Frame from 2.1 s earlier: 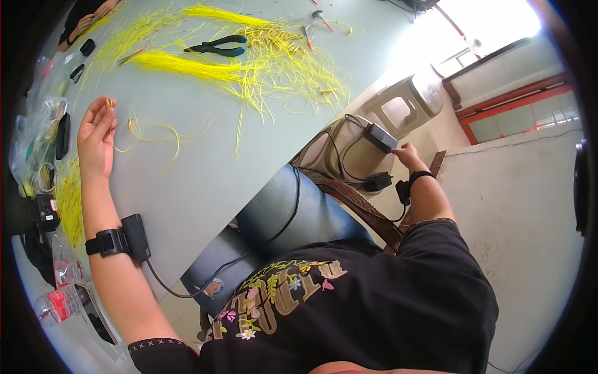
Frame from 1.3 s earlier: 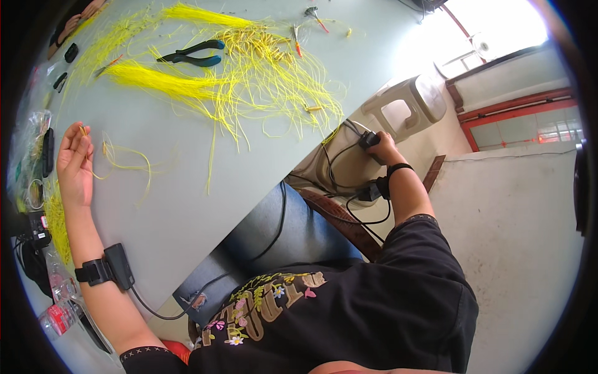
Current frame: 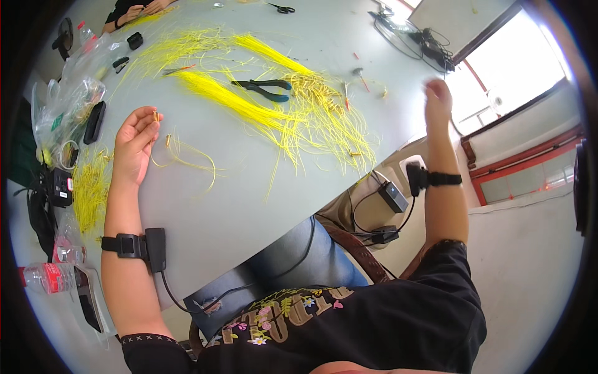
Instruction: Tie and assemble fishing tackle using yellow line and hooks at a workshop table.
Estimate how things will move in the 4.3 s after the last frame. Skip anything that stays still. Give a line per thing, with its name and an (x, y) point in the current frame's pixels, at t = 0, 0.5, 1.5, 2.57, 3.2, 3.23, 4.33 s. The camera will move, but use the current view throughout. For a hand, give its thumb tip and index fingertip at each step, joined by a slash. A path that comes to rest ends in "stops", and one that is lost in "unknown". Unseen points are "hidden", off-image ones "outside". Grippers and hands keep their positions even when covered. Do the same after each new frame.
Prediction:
yellow line with gold fitting: (156, 118) (160, 116) (162, 110) (163, 112) (170, 113) (169, 115) (171, 120)
left hand: (156, 125)/(154, 109) (160, 123)/(159, 108) (163, 119)/(162, 106) (163, 120)/(164, 106) (166, 122)/(164, 105) (166, 122)/(164, 105) (172, 121)/(178, 115)
right hand: (428, 88)/(427, 84) (253, 39)/(251, 35) (264, 20)/(270, 19) (181, 99)/(179, 94) (179, 107)/(177, 103) (179, 107)/(176, 103) (175, 111)/(173, 111)

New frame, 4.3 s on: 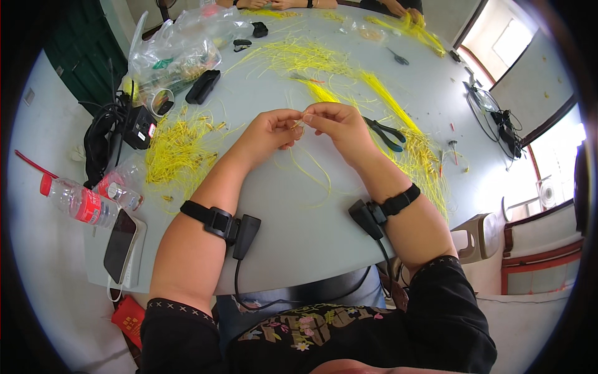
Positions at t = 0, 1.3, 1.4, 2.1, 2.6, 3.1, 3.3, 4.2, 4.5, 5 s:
right hand: (308, 118)/(304, 117) (311, 117)/(306, 118) (313, 115)/(308, 117) (312, 114)/(307, 114) (308, 119)/(305, 117) (311, 118)/(309, 115) (306, 120)/(305, 117) (316, 109)/(313, 111) (315, 110)/(312, 112) (321, 108)/(319, 107)

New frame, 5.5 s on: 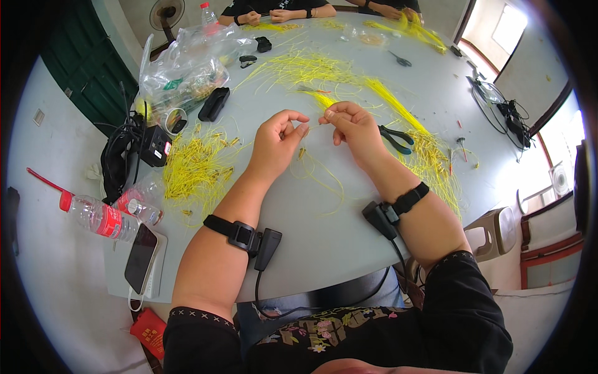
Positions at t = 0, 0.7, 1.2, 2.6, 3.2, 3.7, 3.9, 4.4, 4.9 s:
yellow line with gold fitting: (322, 118) (309, 131) (315, 134) (316, 140) (313, 136) (308, 136) (307, 133) (314, 137) (311, 131)
left hand: (306, 129)/(309, 122) (305, 124)/(313, 119) (314, 138)/(315, 128) (310, 137)/(310, 135) (311, 135)/(311, 127) (306, 130)/(308, 131) (304, 126)/(306, 127) (310, 128)/(311, 125) (306, 128)/(302, 115)
right hand: (330, 115)/(328, 113) (312, 138)/(310, 126) (318, 133)/(323, 123) (329, 118)/(330, 114) (325, 122)/(317, 112) (343, 113)/(350, 94) (324, 126)/(321, 118) (318, 125)/(308, 120) (315, 126)/(310, 129)

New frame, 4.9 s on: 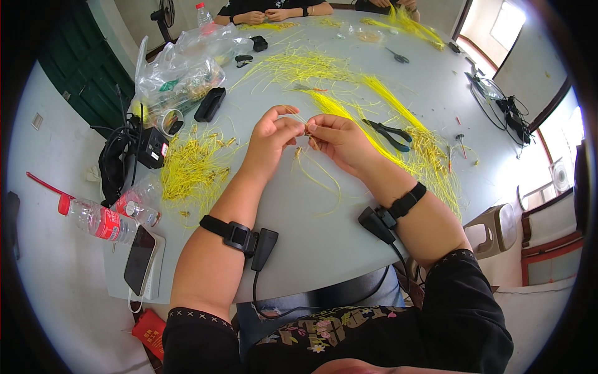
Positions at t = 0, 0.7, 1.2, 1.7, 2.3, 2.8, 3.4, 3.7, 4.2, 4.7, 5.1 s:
yellow line with gold fitting: (307, 130) (306, 127) (307, 130) (308, 136) (302, 139) (300, 140) (316, 120) (322, 116) (312, 127) (316, 124) (308, 139)
left hand: (301, 127)/(298, 114) (301, 127)/(301, 119) (302, 131)/(305, 121) (306, 130)/(305, 120) (293, 123)/(288, 116) (272, 117)/(265, 110) (265, 116)/(261, 108) (300, 127)/(298, 131) (276, 107)/(265, 129) (280, 106)/(268, 130) (267, 101)/(259, 128)
right hand: (311, 125)/(306, 128) (312, 125)/(305, 128) (310, 128)/(305, 134) (314, 129)/(309, 134) (311, 137)/(303, 138) (309, 143)/(301, 143) (324, 121)/(319, 116) (328, 114)/(323, 110) (324, 124)/(318, 122) (324, 120)/(322, 128) (314, 140)/(315, 143)

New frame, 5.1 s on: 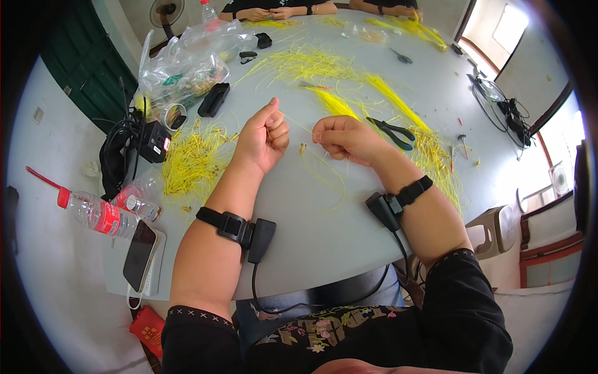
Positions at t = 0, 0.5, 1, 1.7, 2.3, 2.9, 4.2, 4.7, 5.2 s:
yellow line with gold fitting: (313, 136) (314, 135) (314, 127) (312, 130) (306, 146) (315, 148) (318, 115) (321, 111) (333, 118)
left hand: (273, 97)/(264, 123) (268, 98)/(259, 124) (260, 95)/(260, 119) (266, 99)/(261, 122) (284, 103)/(276, 128) (260, 97)/(256, 119) (247, 97)/(247, 119) (304, 125)/(292, 144) (307, 127)/(315, 146)
right hand: (319, 137)/(319, 139) (318, 153)/(323, 155) (320, 128)/(321, 138) (326, 111)/(316, 138) (314, 143)/(311, 158) (318, 147)/(317, 157) (319, 130)/(316, 125) (324, 114)/(319, 111) (346, 97)/(340, 96)

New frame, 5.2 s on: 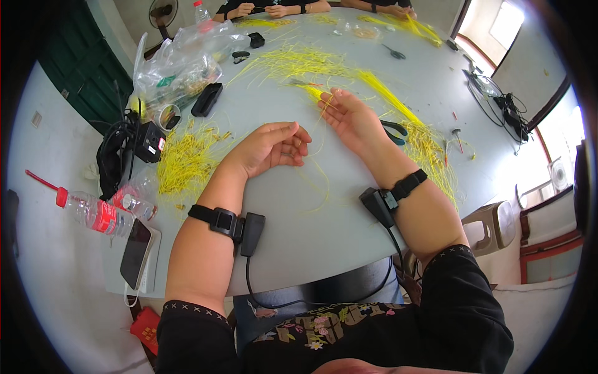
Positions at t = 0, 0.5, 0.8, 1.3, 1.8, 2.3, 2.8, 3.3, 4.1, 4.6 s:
yellow line with gold fitting: (323, 114) (312, 117) (308, 120) (308, 122) (305, 114) (363, 83) (367, 119) (343, 137) (266, 129) (266, 129)
yellow line with gold fitting: (315, 170) (315, 170) (315, 170) (315, 170) (315, 170) (306, 154) (311, 132) (429, 150) (261, 227) (268, 203)
left hand: (297, 123)/(305, 141) (276, 108)/(286, 120) (247, 102)/(255, 107) (248, 103)/(254, 108) (253, 102)/(260, 109) (296, 144)/(297, 135) (300, 132)/(296, 129) (347, 133)/(345, 124) (257, 182)/(262, 182) (251, 170)/(256, 171)
right hand: (336, 93)/(330, 92) (360, 83)/(355, 83) (366, 83)/(361, 81) (355, 83)/(351, 80) (341, 86)/(341, 84) (365, 71)/(365, 68) (379, 117)/(376, 114) (353, 141)/(348, 134) (427, 145)/(427, 137) (427, 140)/(425, 131)

